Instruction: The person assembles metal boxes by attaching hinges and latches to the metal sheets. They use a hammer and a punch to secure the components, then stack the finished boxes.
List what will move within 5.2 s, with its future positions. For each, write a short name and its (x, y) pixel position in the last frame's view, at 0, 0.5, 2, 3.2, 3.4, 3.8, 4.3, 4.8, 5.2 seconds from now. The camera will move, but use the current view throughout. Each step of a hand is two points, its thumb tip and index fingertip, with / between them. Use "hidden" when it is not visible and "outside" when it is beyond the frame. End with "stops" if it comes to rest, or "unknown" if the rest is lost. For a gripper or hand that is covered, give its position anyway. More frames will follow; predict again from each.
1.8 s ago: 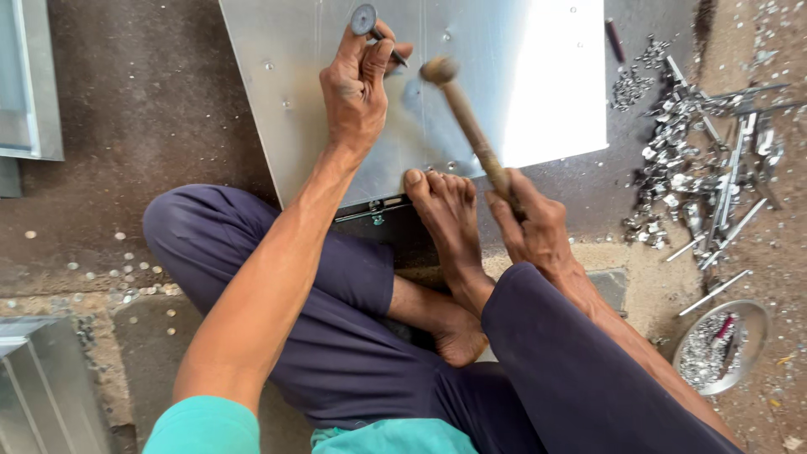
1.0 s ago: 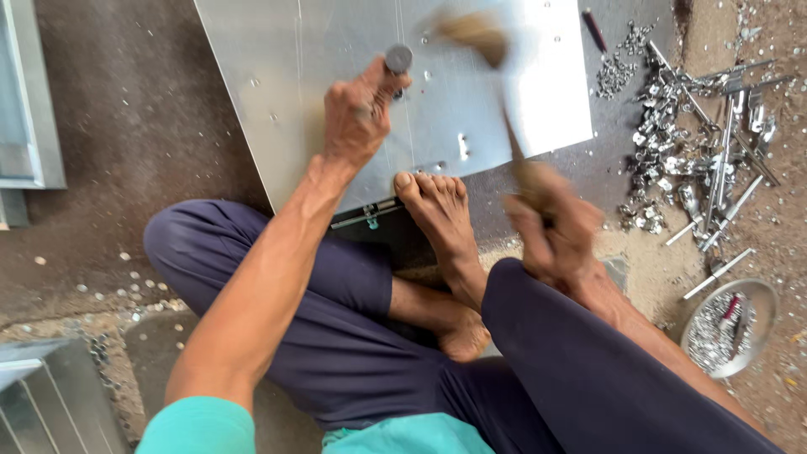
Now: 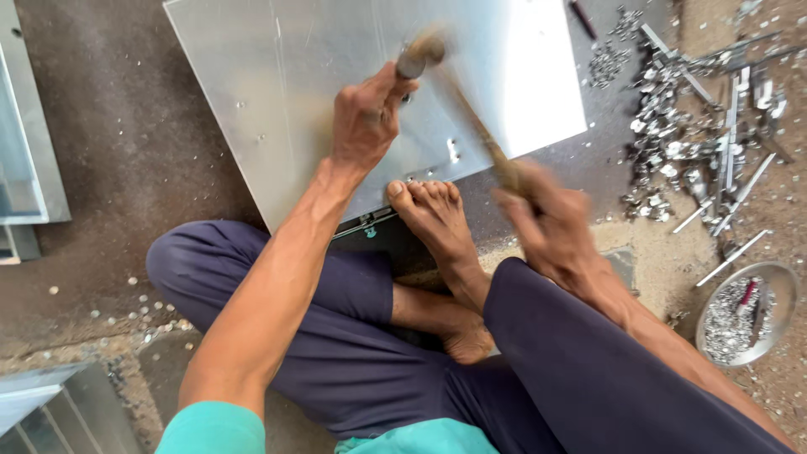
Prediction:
wooden-handled hammer: (474, 124) (541, 241) (548, 225) stops
steel punch: (409, 76) (404, 230) hidden hidden hidden hidden hidden hidden hidden
latch hasp with rod: (368, 224) (368, 224) (368, 224) (380, 211) (383, 208) (385, 227) (383, 225) (358, 230) (358, 230)
small metal latch bracket: hidden hidden hidden (351, 193) (354, 207) (362, 228) (339, 213) (339, 224) (441, 177)
left hand: (400, 67)/(401, 64) (389, 218)/(371, 178) (210, 212)/(118, 109) (387, 219)/(347, 192) (389, 216)/(346, 194) (356, 234)/(365, 214) (344, 233)/(347, 217) (337, 237)/(334, 221) (437, 188)/(441, 172)
right hand: (515, 201)/(515, 185) (409, 214)/(399, 188) (407, 211)/(394, 188) (611, 125)/(616, 111) (605, 94)/(612, 88) (600, 92)/(597, 89) (607, 99)/(612, 92) (607, 91)/(604, 96) (477, 189)/(474, 184)

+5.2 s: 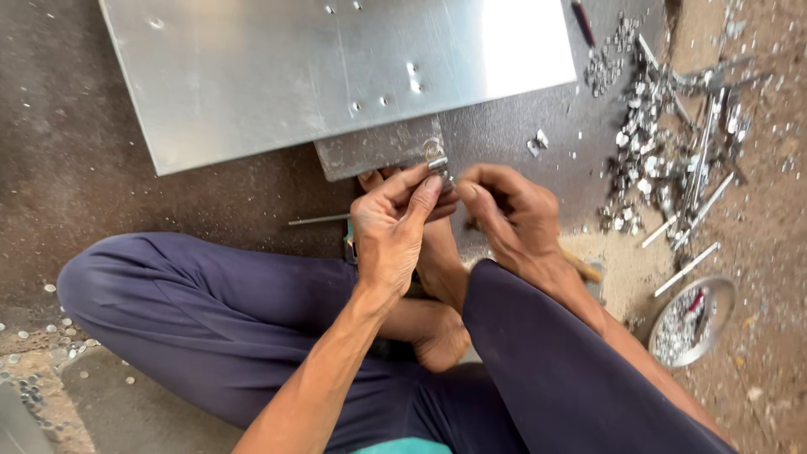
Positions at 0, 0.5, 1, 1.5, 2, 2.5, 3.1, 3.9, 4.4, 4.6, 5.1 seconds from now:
sheet metal box lid: (338, 50) (338, 50) (338, 50) (338, 50) (338, 50) (338, 50) (338, 50) (366, 63) (340, 34) outside outside
steel anvil block: (378, 145) (378, 145) (378, 145) (378, 145) (378, 145) (378, 145) (378, 145) hidden hidden hidden (390, 68)
small metal latch bracket: (439, 170) (432, 174) (430, 185) (371, 185) (380, 191) (382, 97) (381, 69) hidden hidden hidden hidden
left hand: (435, 183)/(438, 164) (427, 201)/(426, 178) (420, 210)/(422, 187) (365, 210)/(363, 191) (367, 212)/(370, 196) (357, 92)/(362, 85) (292, 136)/(293, 133) (345, 215)/(343, 201) (387, 152)/(399, 149) (349, 100)/(370, 93) (327, 2)/(336, 16)
right hand: (475, 185)/(472, 179) (474, 174)/(465, 165) (452, 176)/(448, 167) (414, 143)/(420, 132) (393, 193)/(393, 184) (403, 89)/(402, 77) (379, 123)/(370, 71) (446, 169)/(451, 174) (471, 169)/(432, 163) (401, 190)/(446, 126) (365, 64)/(417, 24)

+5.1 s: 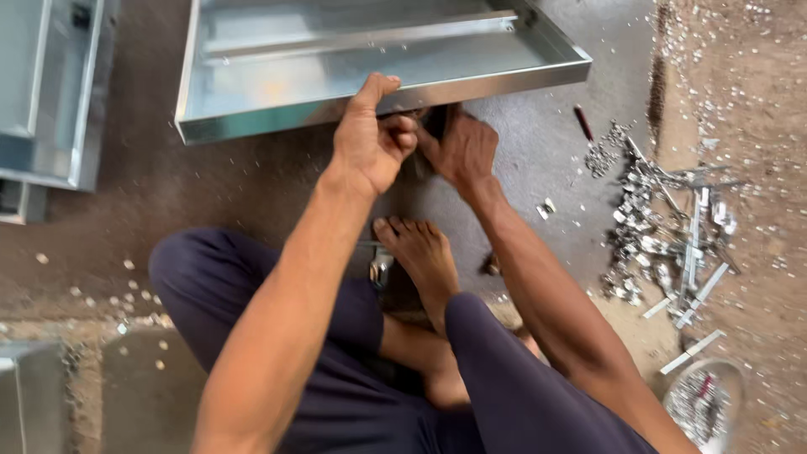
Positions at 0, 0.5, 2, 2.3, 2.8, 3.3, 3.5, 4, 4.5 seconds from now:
wooden-handled hammer: (494, 266) (494, 266) (654, 264) (649, 279) (543, 104) (511, 214) (502, 208) (652, 280) (531, 262)
sheet metal box lid: (372, 44) (378, 94) (377, 96) (366, 84) (407, 82) (444, 87) (448, 87) (446, 81) (465, 73)
steel anvil block: (429, 136) hidden hidden (438, 175) stops
left hand: (398, 85)/(400, 96) (410, 194)/(413, 192) (402, 180)/(393, 167) (397, 178)/(390, 166) (421, 161)/(419, 165) (430, 181)/(417, 166) (430, 180)/(416, 165) (425, 179)/(410, 160) (497, 213)/(489, 212)
right hand: (412, 132)/(451, 111) (513, 164)/(517, 161) (480, 250)/(479, 247) (414, 238)/(409, 224) (501, 163)/(526, 154) (518, 264)/(514, 271) (519, 253)/(519, 270) (528, 258)/(528, 265) (557, 277)/(562, 282)

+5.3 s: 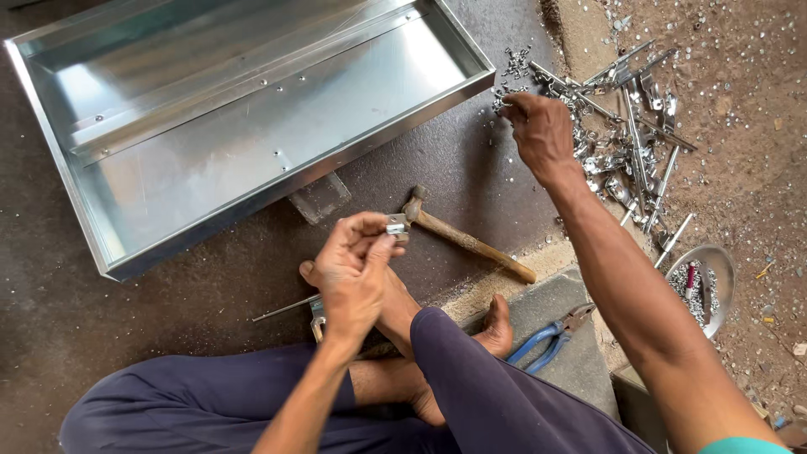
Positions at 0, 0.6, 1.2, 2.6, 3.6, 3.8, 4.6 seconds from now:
sheet metal box lid: (252, 101) (252, 101) (252, 101) (178, 33) (249, 140) (245, 133) (271, 116)
small metal latch bracket: (397, 228) (392, 198) (381, 229) (182, 87) hidden hidden hidden
left hand: (388, 229)/(381, 210) (394, 210)/(393, 202) (374, 233)/(376, 221) (101, 20)/outside (233, 201)/(230, 163) (274, 244)/(263, 222) (290, 237)/(293, 235)
right hand: (509, 103)/(508, 101) (447, 172)/(446, 171) (390, 224)/(384, 217) (214, 104)/(213, 75) (308, 155)/(293, 164) (312, 180)/(317, 189) (343, 202)/(361, 207)

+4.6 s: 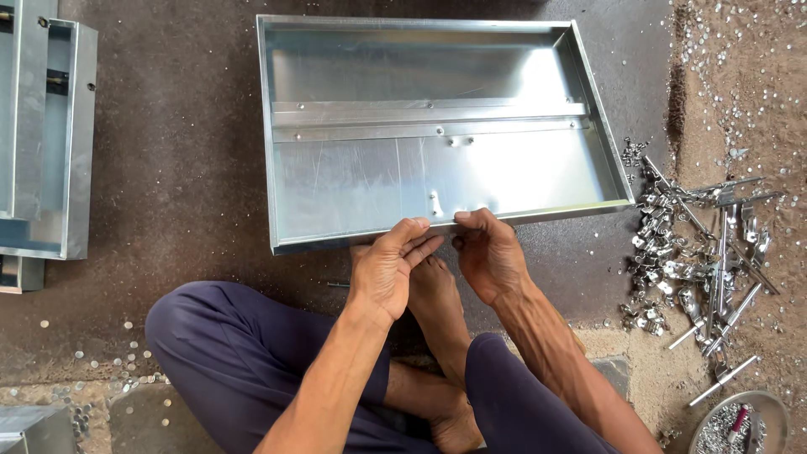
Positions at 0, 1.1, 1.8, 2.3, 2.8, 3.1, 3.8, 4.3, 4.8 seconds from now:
wooden-handled hammer: hidden hidden (520, 270) (479, 257) (488, 249) (485, 248) (492, 264) (588, 306) (588, 306)
sheet metal box lid: (435, 129) (422, 138) (430, 128) (425, 130) (432, 129) (432, 128) (427, 135) (460, 126) (450, 98)
steel anvil block: hidden hidden hidden hidden hidden hidden hidden (442, 229) (411, 223)
left hand: (417, 226)/(417, 227) (427, 244)/(424, 230) (412, 243)/(407, 232) (411, 245)/(409, 235) (414, 244)/(409, 231) (415, 242)/(410, 229) (408, 239)/(407, 229) (429, 183)/(426, 179) (424, 175)/(412, 177)
right hand: (464, 215)/(477, 224) (472, 229)/(494, 216) (546, 336)/(543, 314) (510, 302)/(516, 314) (511, 303)/(518, 316) (506, 289)/(517, 310) (519, 306)/(512, 303) (446, 218)/(451, 195) (468, 199)/(492, 165)

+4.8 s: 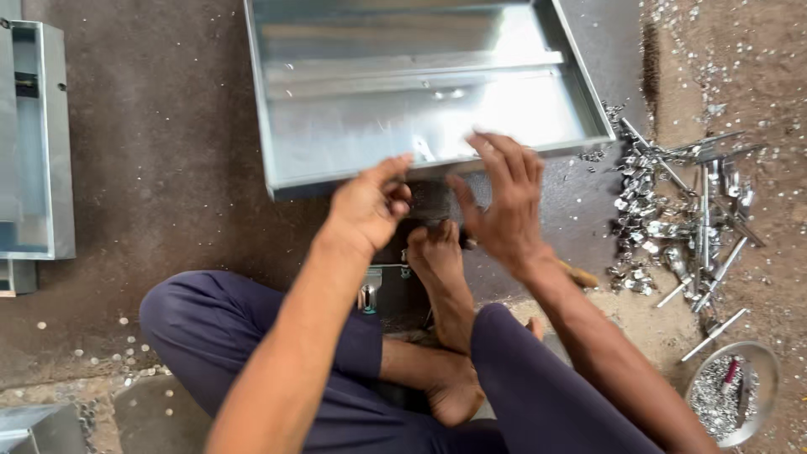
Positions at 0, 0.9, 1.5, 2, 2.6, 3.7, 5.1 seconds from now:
wooden-handled hammer: (567, 271) (567, 271) (473, 233) (451, 223) (472, 235) hidden (578, 252)
sheet metal box lid: (422, 82) (406, 93) (413, 97) (422, 97) (420, 89) (386, 191) (409, 149)
latch hasp with rod: (371, 281) (371, 281) (371, 281) (371, 281) (371, 281) hidden (369, 199)
small metal latch bracket: hidden hidden hidden hidden hidden (265, 97) (335, 147)
left hand: (398, 162)/(387, 165) (332, 164)/(309, 164) (334, 155)/(306, 140) (338, 156)/(308, 145) (338, 159)/(305, 162) (197, 203)/(256, 170) (383, 196)/(387, 179)
right hand: (442, 182)/(463, 148) (489, 223)/(503, 190) (500, 281)/(498, 290) (494, 264)/(501, 281) (494, 276)/(501, 287) (569, 236)/(513, 234) (607, 147)/(608, 136)

